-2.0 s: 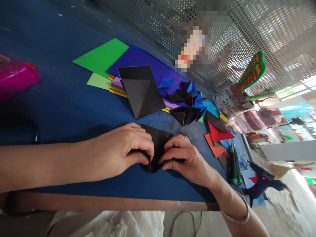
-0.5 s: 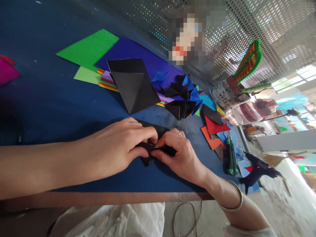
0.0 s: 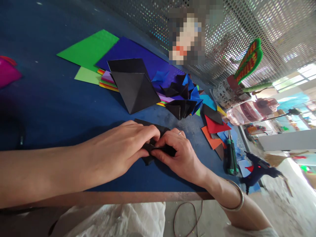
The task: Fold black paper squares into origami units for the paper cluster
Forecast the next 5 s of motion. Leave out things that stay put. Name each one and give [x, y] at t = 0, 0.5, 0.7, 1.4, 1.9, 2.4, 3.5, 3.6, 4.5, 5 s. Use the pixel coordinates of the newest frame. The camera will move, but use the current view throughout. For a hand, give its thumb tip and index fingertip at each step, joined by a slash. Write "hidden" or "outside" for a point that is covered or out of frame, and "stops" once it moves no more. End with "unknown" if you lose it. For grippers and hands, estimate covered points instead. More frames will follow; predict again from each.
left hand: [145, 147]/[153, 146] [146, 145]/[145, 154] [147, 144]/[145, 155] [144, 145]/[141, 157] [148, 147]/[145, 159] [150, 151]/[145, 157] [150, 150]/[146, 156] [147, 152]/[145, 156] [143, 164]/[144, 168] [134, 172]/[145, 172]

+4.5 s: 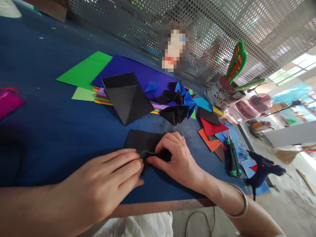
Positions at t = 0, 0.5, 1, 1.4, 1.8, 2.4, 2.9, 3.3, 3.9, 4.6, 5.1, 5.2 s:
left hand: [139, 175]/[142, 178] [131, 183]/[143, 182] [132, 186]/[148, 180] [143, 196]/[148, 180] [141, 195]/[150, 177] [140, 208]/[150, 178] [144, 213]/[150, 179] [146, 222]/[150, 182] [140, 231]/[147, 180] [138, 236]/[146, 180] [141, 224]/[144, 178] [139, 212]/[142, 176]
right hand: [146, 158]/[157, 156] [149, 154]/[157, 157] [149, 152]/[159, 158] [148, 153]/[159, 158] [148, 152]/[157, 141] [156, 147]/[158, 142] [159, 166]/[143, 163] [158, 173]/[144, 165] [158, 172]/[143, 164] [160, 165]/[143, 154] [158, 177]/[143, 170] [156, 180]/[142, 173]

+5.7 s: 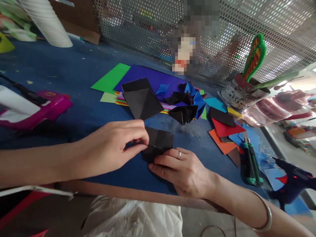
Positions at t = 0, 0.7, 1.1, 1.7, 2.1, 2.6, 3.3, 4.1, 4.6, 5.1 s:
left hand: [144, 142]/[143, 150] [143, 158]/[140, 156] [139, 156]/[138, 155] [135, 145]/[130, 140] [151, 133]/[143, 139] [143, 174]/[157, 165] [137, 175]/[161, 172] unknown
right hand: [162, 173]/[149, 168] [166, 171]/[149, 168] [162, 172]/[147, 168] [163, 172]/[148, 168] [161, 176]/[147, 168] [171, 159]/[162, 161] [156, 160]/[167, 153] [170, 150]/[174, 148] [159, 158]/[170, 146] [173, 143]/[176, 136]

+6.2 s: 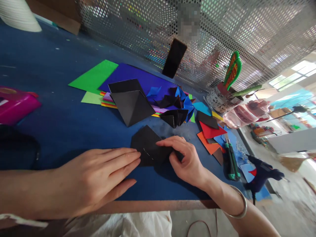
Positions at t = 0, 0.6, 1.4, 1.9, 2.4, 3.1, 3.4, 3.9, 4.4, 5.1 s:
small folded black paper square: [150, 147] [153, 152] [152, 156] [150, 154] [150, 153] [155, 154] stops
left hand: [131, 174]/[140, 166] [131, 175]/[145, 173] [130, 179]/[141, 175] [134, 182]/[138, 180] [135, 174]/[148, 173] [146, 196]/[147, 178] [147, 195]/[149, 178] [143, 192]/[147, 178] [144, 193]/[147, 180] [134, 187]/[127, 192]
right hand: [171, 153]/[155, 146] [161, 159]/[153, 164] [153, 173]/[155, 173] [154, 161]/[160, 167] [154, 161]/[161, 167] [150, 168]/[160, 158] [158, 169]/[160, 156] [167, 167]/[162, 159] [158, 168]/[147, 171] [162, 178]/[160, 184]

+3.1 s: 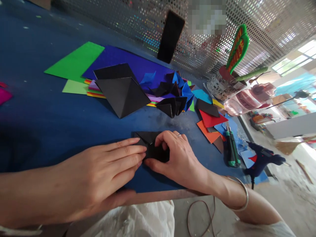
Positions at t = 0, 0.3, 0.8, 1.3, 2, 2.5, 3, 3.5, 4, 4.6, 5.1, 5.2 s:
small folded black paper square: [152, 145] [151, 146] [152, 146] [150, 144] [152, 145] [152, 146] [152, 143] [148, 151] [145, 157] [141, 154] stops
left hand: [142, 190]/[144, 171] [144, 189]/[146, 171] [139, 186]/[144, 171] [140, 187]/[144, 172] [129, 182]/[123, 186] unknown
right hand: [148, 160]/[157, 149] [156, 161]/[157, 148] [165, 158]/[160, 150] [156, 160]/[143, 164] [160, 170]/[158, 176] [173, 153]/[165, 160] [175, 137]/[159, 129] [163, 159]/[163, 163] [151, 185]/[157, 177] [147, 157]/[152, 162] stops

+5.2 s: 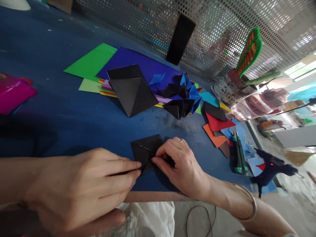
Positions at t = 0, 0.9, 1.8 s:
left hand: [127, 207]/[132, 194] [139, 199]/[147, 191] [133, 209]/[143, 191]
right hand: [153, 154]/[158, 161] [151, 156]/[159, 153] [147, 162]/[156, 155]

